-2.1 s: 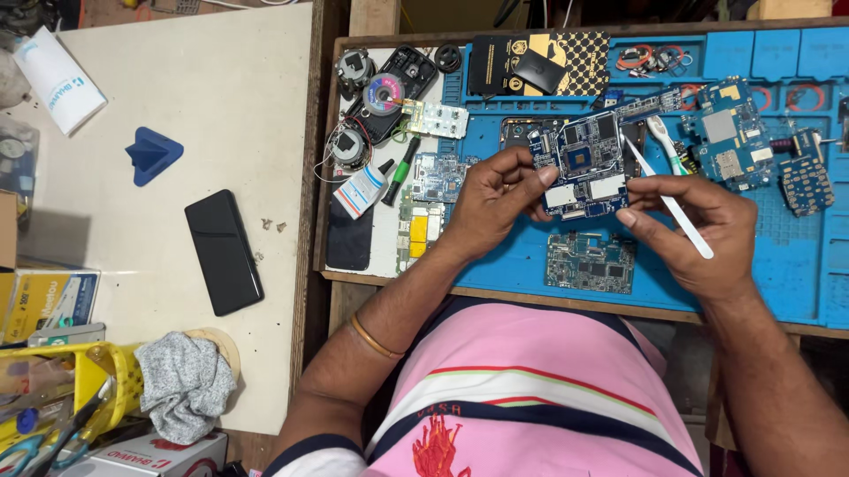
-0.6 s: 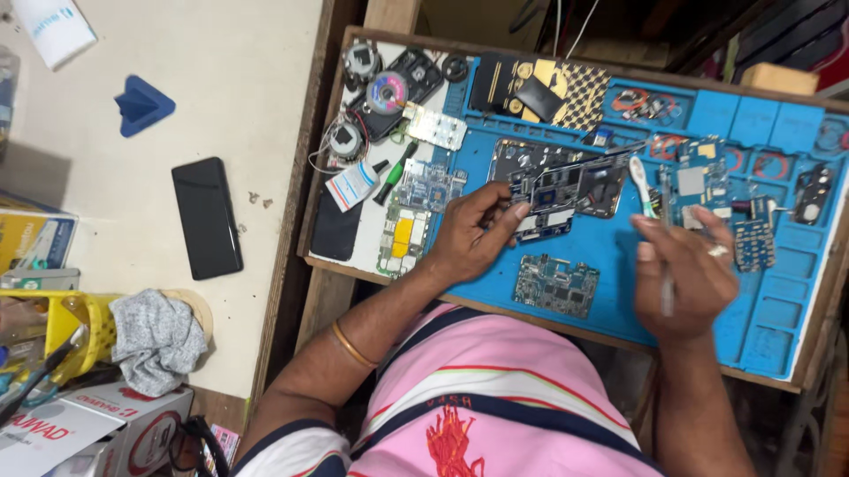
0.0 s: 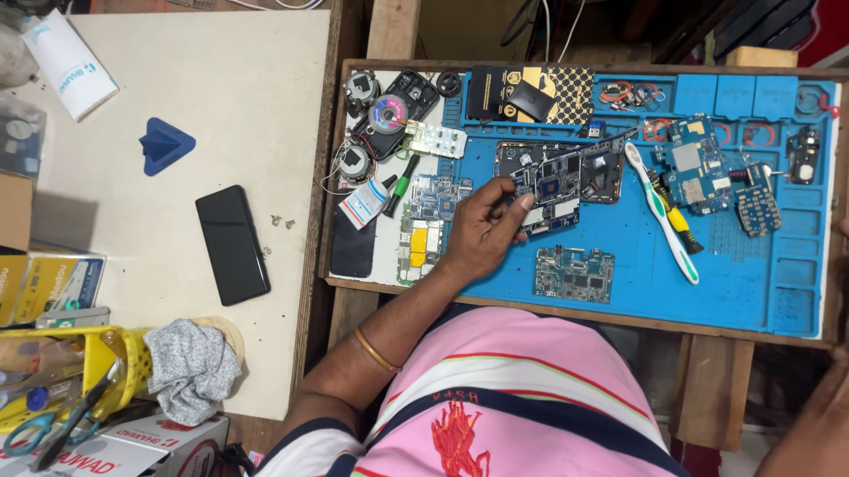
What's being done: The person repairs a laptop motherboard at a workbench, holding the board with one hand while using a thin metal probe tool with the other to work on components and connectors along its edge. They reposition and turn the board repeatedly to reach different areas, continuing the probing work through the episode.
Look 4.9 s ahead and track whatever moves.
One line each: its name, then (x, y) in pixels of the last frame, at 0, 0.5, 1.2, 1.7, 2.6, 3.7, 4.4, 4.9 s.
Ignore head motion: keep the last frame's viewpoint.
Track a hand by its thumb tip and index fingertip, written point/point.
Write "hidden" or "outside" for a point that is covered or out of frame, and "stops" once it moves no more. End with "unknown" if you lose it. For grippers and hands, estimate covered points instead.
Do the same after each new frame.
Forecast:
blue L-shaped motherboard: (552, 188) (553, 178) (569, 201) (575, 214) (582, 216) (565, 191) (566, 186) (559, 181)
metal tweezers: hidden hidden (629, 231) (618, 240) (622, 247) (641, 254) stops
left hand: (528, 200)/(523, 199) (521, 193)/(523, 157) (542, 213)/(540, 152) (559, 271)/(562, 168) (564, 278)/(564, 173) (564, 256)/(527, 149) (566, 253)/(531, 143) (560, 243)/(527, 147)

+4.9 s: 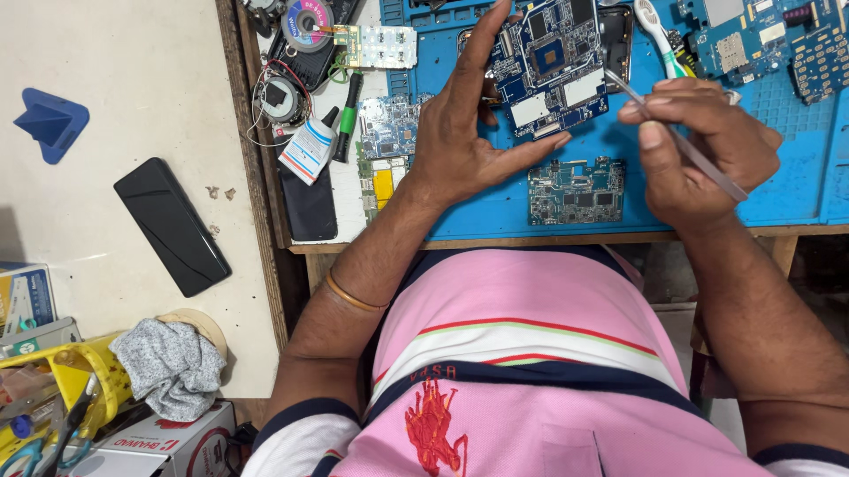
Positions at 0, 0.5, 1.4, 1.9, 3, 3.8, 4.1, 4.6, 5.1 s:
blue L-shaped motherboard: (553, 58) (553, 63) (547, 49) (558, 65) (581, 89) (598, 87) (617, 74) (614, 81) (612, 83)
metal tweezers: (677, 136) (664, 137) (666, 132) (626, 155) (702, 140) (688, 157) (692, 150) stops
left hand: (562, 146)/(500, 13) (563, 149)/(504, 16) (562, 140)/(485, 0) (565, 150)/(508, 17) (572, 185)/(534, 36) (570, 188)/(527, 40) (571, 176)/(538, 54) (574, 186)/(541, 70) (576, 190)/(545, 68)
right hand: (647, 117)/(653, 106) (630, 113)/(631, 109) (639, 120)/(650, 105) (595, 141)/(603, 134) (652, 114)/(639, 117) (628, 128)/(633, 149) (630, 127)/(638, 147) (636, 131)/(637, 149) (635, 132)/(631, 153)

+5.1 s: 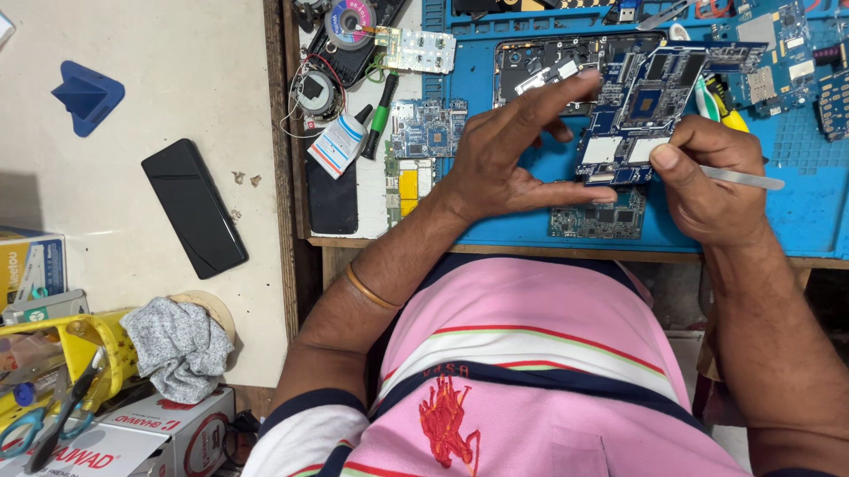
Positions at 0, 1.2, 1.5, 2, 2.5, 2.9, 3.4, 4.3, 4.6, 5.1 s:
blue L-shaped motherboard: (647, 105) (666, 81) (669, 75) (672, 75) (663, 74) (664, 78) (654, 84) (644, 102) (633, 122) (620, 134)
left hand: (603, 205)/(588, 84) (600, 178)/(581, 92) (599, 165)/(586, 100) (596, 161)/(586, 96) (597, 159)/(585, 92) (593, 162)/(583, 99) (592, 166)/(580, 107) (592, 189)/(567, 117) (594, 220)/(591, 70) (591, 226)/(597, 81)
right hand: (664, 155)/(657, 174) (670, 137)/(662, 158) (672, 133)/(664, 153) (671, 133)/(661, 151) (663, 129)/(655, 145) (661, 133)/(653, 151) (657, 135)/(656, 150) (665, 152)/(664, 172) (663, 166)/(662, 186) (652, 171)/(656, 184)

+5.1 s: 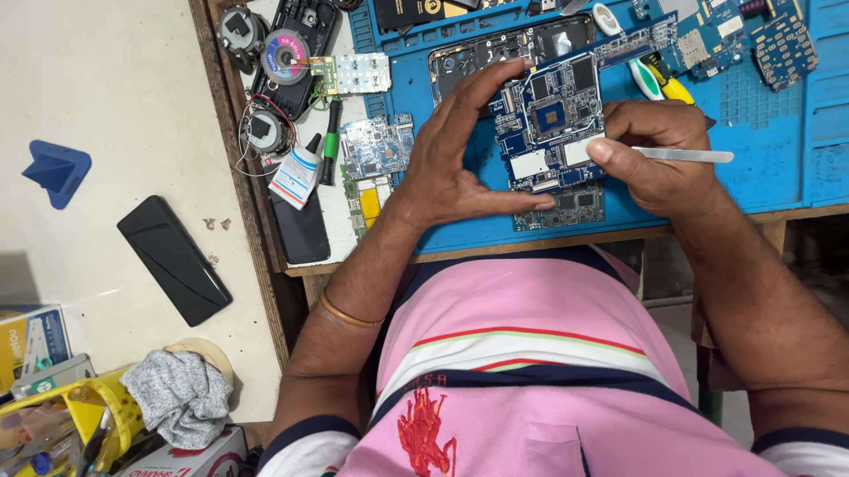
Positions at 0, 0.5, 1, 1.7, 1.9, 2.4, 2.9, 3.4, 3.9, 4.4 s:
blue L-shaped motherboard: (554, 117) (556, 117) (547, 97) (557, 107) (553, 102) (559, 107) (531, 65) stops
metal tweezers: (659, 154) (661, 149) (654, 113) (628, 129) (629, 142) (622, 136) (657, 116) (630, 139) (631, 140) (632, 148)
left hand: (545, 212)/(514, 71) (549, 209)/(512, 72) (551, 192)/(498, 57) (548, 180)/(520, 66) (544, 179)/(512, 54) (544, 182)/(514, 64) (529, 150)/(464, 33) (525, 151)/(460, 34) (529, 152)/(464, 31) (538, 157)/(468, 33)
right hand: (594, 147)/(603, 159) (599, 140)/(605, 149) (635, 105)/(632, 85) (604, 113)/(612, 98) (603, 122)/(609, 111) (593, 121)/(597, 111) (634, 102)/(632, 87) (585, 128)/(594, 108) (570, 139)/(594, 110) (572, 143)/(596, 119)

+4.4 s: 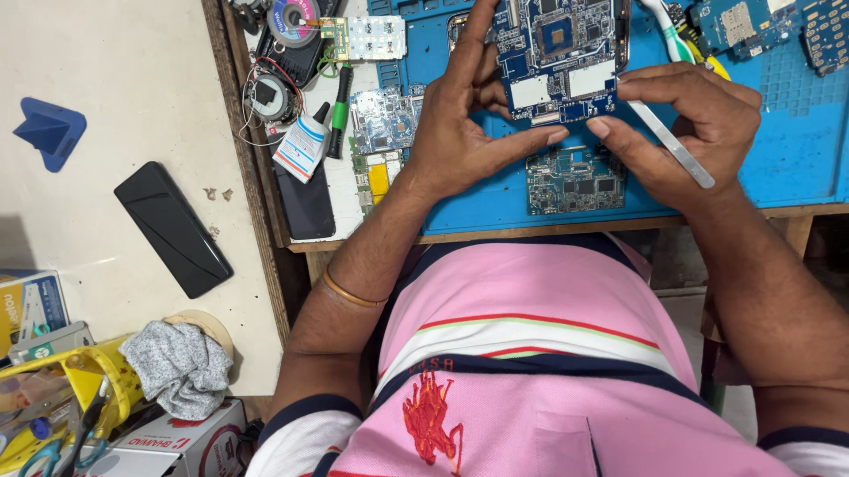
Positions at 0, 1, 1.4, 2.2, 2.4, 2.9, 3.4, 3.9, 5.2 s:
blue L-shaped motherboard: (561, 38) (569, 51) (575, 56) (588, 35) (589, 39) (574, 39) (582, 30) (578, 40) (576, 57)
metal tweezers: (659, 130) (698, 130) (690, 137) (695, 129) (694, 131) (681, 119) (682, 119) (685, 122) (648, 105)
left hand: (558, 136)/outside (569, 159)/(500, 6) (570, 163)/(516, 9) (568, 153)/outside (569, 154)/(515, 3) (560, 151)/(504, 5) (560, 144)/outside (562, 152)/outside (566, 153)/outside
right hand: (595, 122)/(622, 98) (624, 109)/(629, 111) (619, 126)/(625, 118) (617, 109)/(625, 116) (620, 111)/(626, 116) (611, 105)/(613, 105) (612, 104)/(608, 105) (613, 107)/(611, 108) (629, 91)/(626, 63)

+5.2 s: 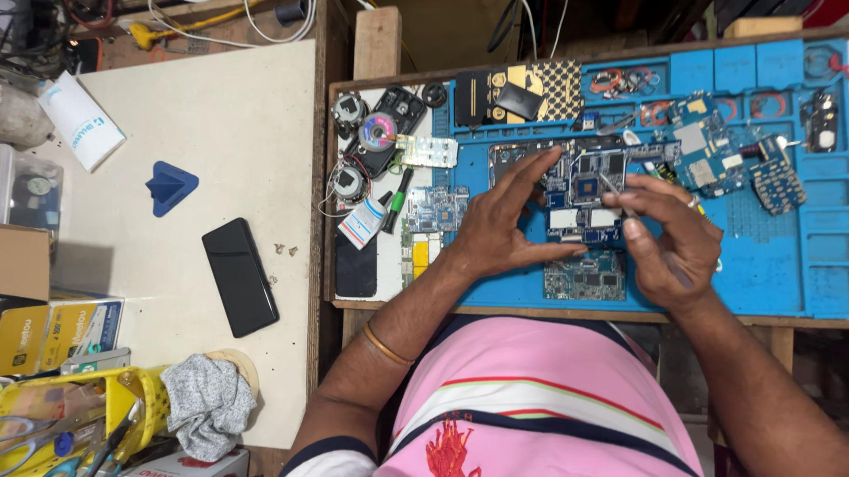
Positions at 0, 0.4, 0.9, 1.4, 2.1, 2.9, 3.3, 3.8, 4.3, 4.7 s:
blue L-shaped motherboard: (589, 188) (596, 191) (610, 212) (612, 216) (606, 214) (606, 209) (590, 178) (591, 179) (604, 206) (605, 206)
metal tweezers: (645, 228) (647, 228) (648, 234) (654, 236) (653, 242) (658, 238) (692, 219) (684, 222) (644, 240) (641, 237)
left hand: (581, 258)/(558, 147) (583, 259)/(560, 159) (580, 284)/(576, 173) (582, 283)/(579, 177) (583, 279)/(580, 170) (583, 272)/(572, 167) (577, 242)/(546, 145) (583, 253)/(553, 148) (589, 272)/(573, 175) (586, 274)/(573, 177)
right hand: (630, 216)/(626, 197) (628, 219)/(641, 202) (621, 223)/(629, 211) (621, 219)/(629, 211) (620, 222)/(625, 215) (630, 223)/(635, 216) (668, 203)/(670, 197) (655, 208)/(662, 201) (616, 229)/(621, 216) (610, 229)/(616, 212)

